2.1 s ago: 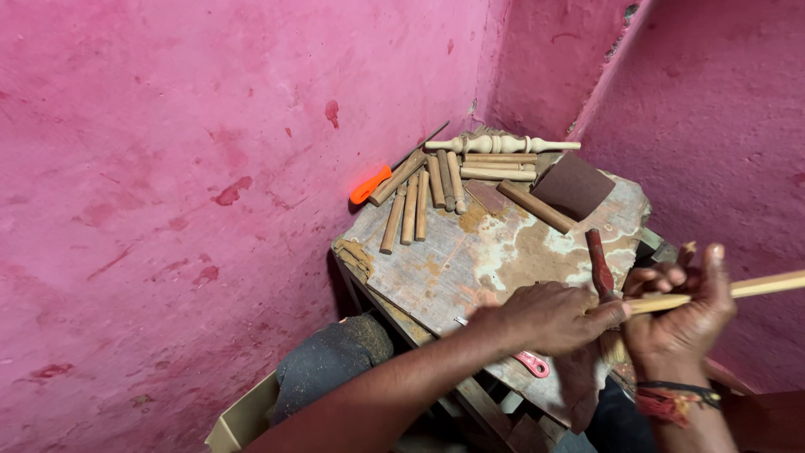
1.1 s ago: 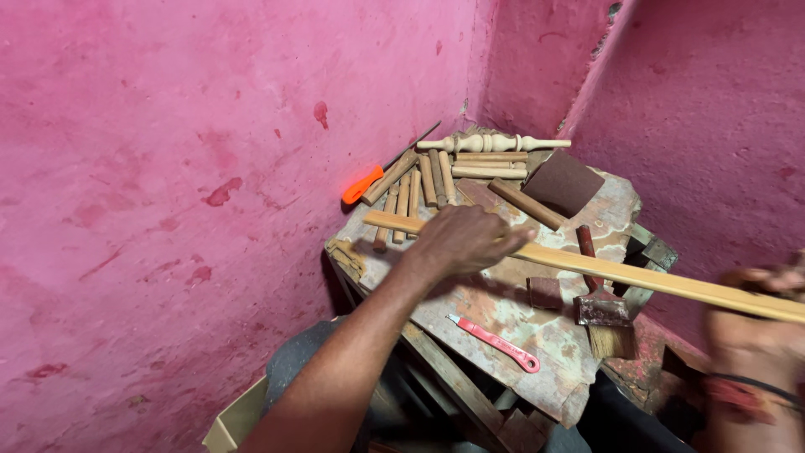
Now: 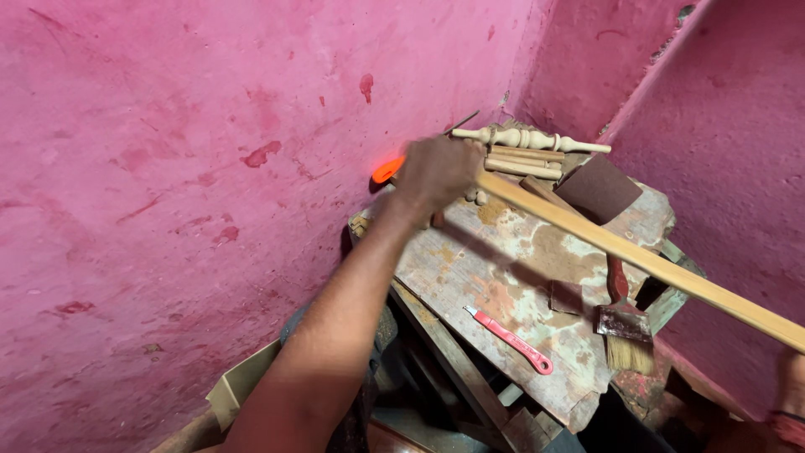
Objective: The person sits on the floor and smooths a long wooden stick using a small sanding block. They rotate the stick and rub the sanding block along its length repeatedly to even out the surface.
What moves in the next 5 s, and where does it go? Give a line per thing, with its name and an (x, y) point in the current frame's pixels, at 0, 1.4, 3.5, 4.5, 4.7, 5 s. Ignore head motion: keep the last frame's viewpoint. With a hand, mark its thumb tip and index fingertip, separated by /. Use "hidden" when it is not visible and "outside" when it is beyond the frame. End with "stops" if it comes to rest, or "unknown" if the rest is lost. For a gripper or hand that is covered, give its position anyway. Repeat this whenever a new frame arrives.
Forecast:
long flat wooden stick: (629, 252) (693, 249) (700, 168) (671, 230) (670, 236) (678, 229)
left hand: (475, 148)/(456, 176) (454, 122)/(439, 155) (569, 227)/(560, 230) (652, 300)/(642, 272) (655, 311)/(632, 283) (654, 296)/(644, 280)
right hand: outside outside outside (680, 249)/(654, 237) (686, 250)/(654, 236) (690, 252)/(655, 230)

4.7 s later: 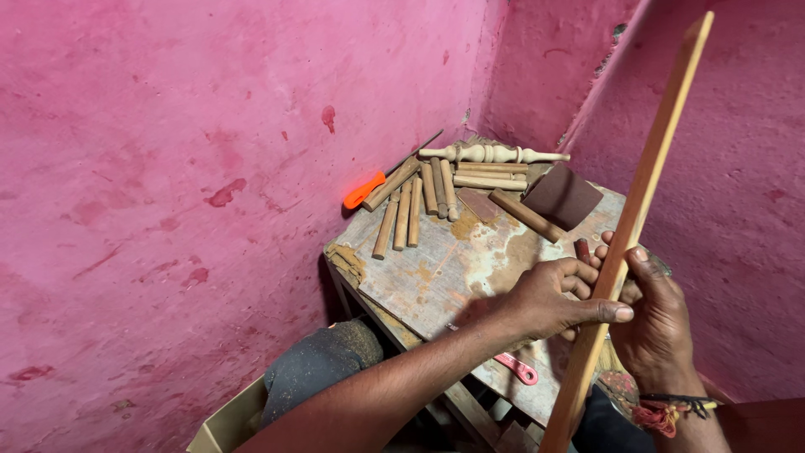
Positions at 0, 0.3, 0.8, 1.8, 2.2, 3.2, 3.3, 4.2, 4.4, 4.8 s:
long flat wooden stick: (625, 239) (631, 232) (601, 225) (595, 231) (593, 232) (567, 244) (567, 234) (540, 283) (538, 293) (540, 295)
small folded sandpaper piece: hidden hidden (668, 243) (567, 254) (598, 238) (532, 266) (526, 266) (536, 282) (546, 288) (524, 305)
left hand: (620, 313)/(598, 286) (618, 298)/(608, 283) (556, 244)/(557, 257) (555, 244)/(540, 265) (554, 246)/(541, 261) (535, 245)/(529, 263) (526, 243)/(521, 259) (517, 282)/(514, 303) (516, 290)/(513, 309) (519, 296)/(518, 310)
right hand: (640, 252)/(611, 240) (644, 254)/(611, 235) (667, 259)/(672, 236) (592, 254)/(598, 261) (604, 248)/(610, 254) (537, 281)/(545, 262) (530, 282)/(534, 257) (547, 291)/(542, 284) (555, 294)/(557, 293) (532, 311)/(536, 314)

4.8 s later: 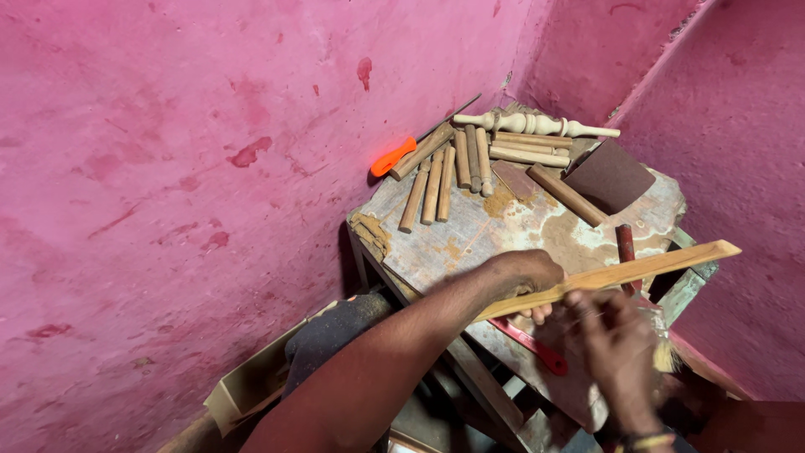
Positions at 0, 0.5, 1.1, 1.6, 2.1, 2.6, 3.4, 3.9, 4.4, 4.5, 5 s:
small folded sandpaper piece: (572, 293) (577, 287) (597, 289) (562, 291) (591, 282) (597, 284) (599, 279) (566, 284) (562, 283) (589, 277) (603, 272)
right hand: (582, 300)/(584, 304) (592, 293)/(599, 298) (595, 292)/(603, 298) (585, 299)/(592, 301) (598, 289)/(602, 293) (598, 288)/(604, 292) (598, 283)/(604, 287) (579, 289)/(587, 294) (581, 291)/(588, 294) (597, 283)/(603, 287) (608, 280)/(615, 285)

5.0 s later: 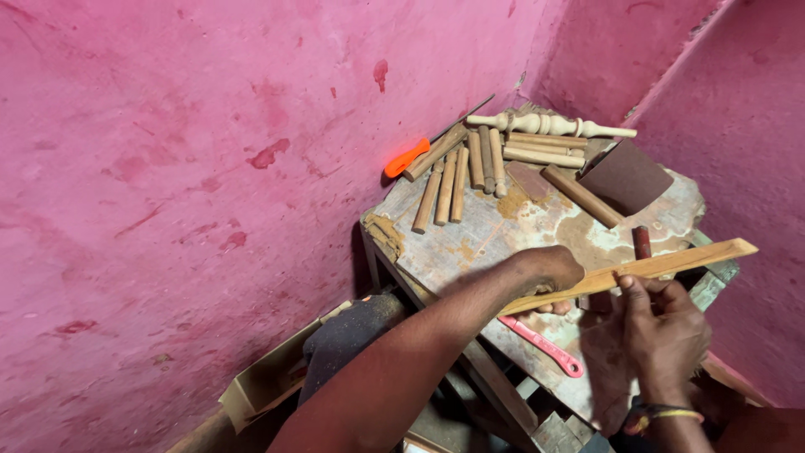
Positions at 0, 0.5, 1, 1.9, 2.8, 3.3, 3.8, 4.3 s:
small folded sandpaper piece: (620, 276) (601, 285) (568, 292) (585, 285) (594, 275) (597, 275) (617, 272) (625, 272)
right hand: (626, 283)/(632, 289) (605, 291)/(611, 297) (587, 297)/(593, 301) (601, 290)/(608, 295) (609, 283)/(613, 287) (606, 283)/(610, 289) (623, 279)/(625, 284) (623, 279)/(629, 285)

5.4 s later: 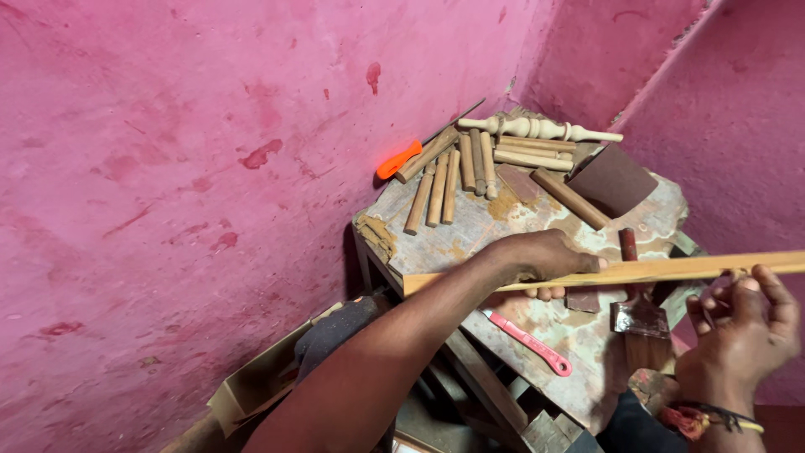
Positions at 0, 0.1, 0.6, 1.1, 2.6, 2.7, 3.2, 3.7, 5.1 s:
long flat wooden stick: (623, 272) (635, 259) (697, 142) (634, 129) (628, 148) (653, 146) (614, 105) (615, 121) (613, 176)
small folded sandpaper piece: (738, 274) (739, 279) (605, 293) (553, 287) hidden hidden hidden hidden hidden
left hand: (602, 266)/(581, 285) (620, 259)/(596, 278) (627, 203)/(639, 213) (632, 211)/(614, 181) (632, 203)/(648, 190) (620, 173)/(651, 189) (493, 78)/(588, 57) (519, 57)/(633, 37) (632, 178)/(622, 146)
right hand: (733, 290)/(745, 273) (743, 295)/(750, 276) (620, 285)/(609, 271) (564, 300)/(561, 280) (565, 299)/(565, 288) (582, 293)/(582, 290) (608, 288)/(630, 285) (614, 289)/(630, 289) (675, 280)/(653, 283)

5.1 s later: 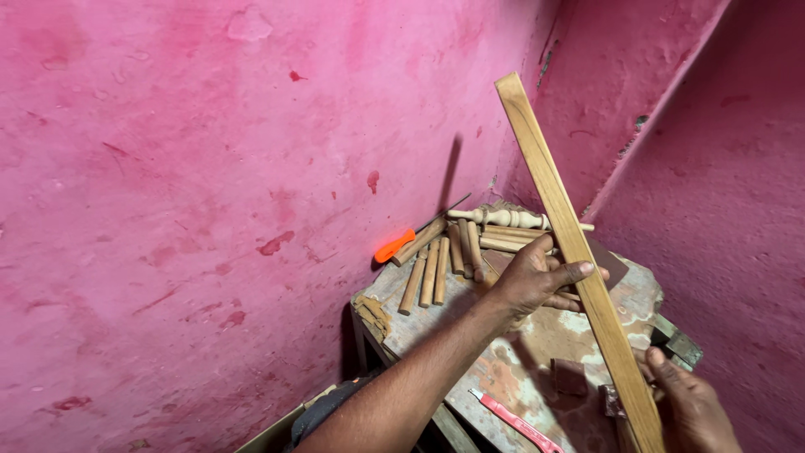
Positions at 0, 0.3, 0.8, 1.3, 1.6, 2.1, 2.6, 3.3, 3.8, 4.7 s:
long flat wooden stick: (580, 262) (574, 260) (593, 260) (630, 305) (634, 325) (667, 315) (655, 303) (667, 309) (657, 311) (646, 301)
small folded sandpaper piece: hidden hidden (800, 399) (703, 404) (727, 404) outside (801, 408) (773, 404) (800, 411) (794, 404)
left hand: (589, 265)/(581, 237) (571, 249)/(559, 231) (600, 265)/(591, 249) (610, 315)/(592, 293) (625, 333)/(614, 312) (538, 232)/(515, 240) (468, 206)/(476, 201) (554, 253)/(551, 240) (507, 222)/(510, 235) (495, 224)/(496, 232)
right hand: (651, 356)/(633, 360) (761, 361)/(749, 362) outside/(799, 401) (725, 346)/(667, 345) (741, 348)/(695, 342) outside/(804, 390) outside/(801, 382) (785, 360)/(776, 366) outside/(787, 360) outside/(791, 366)

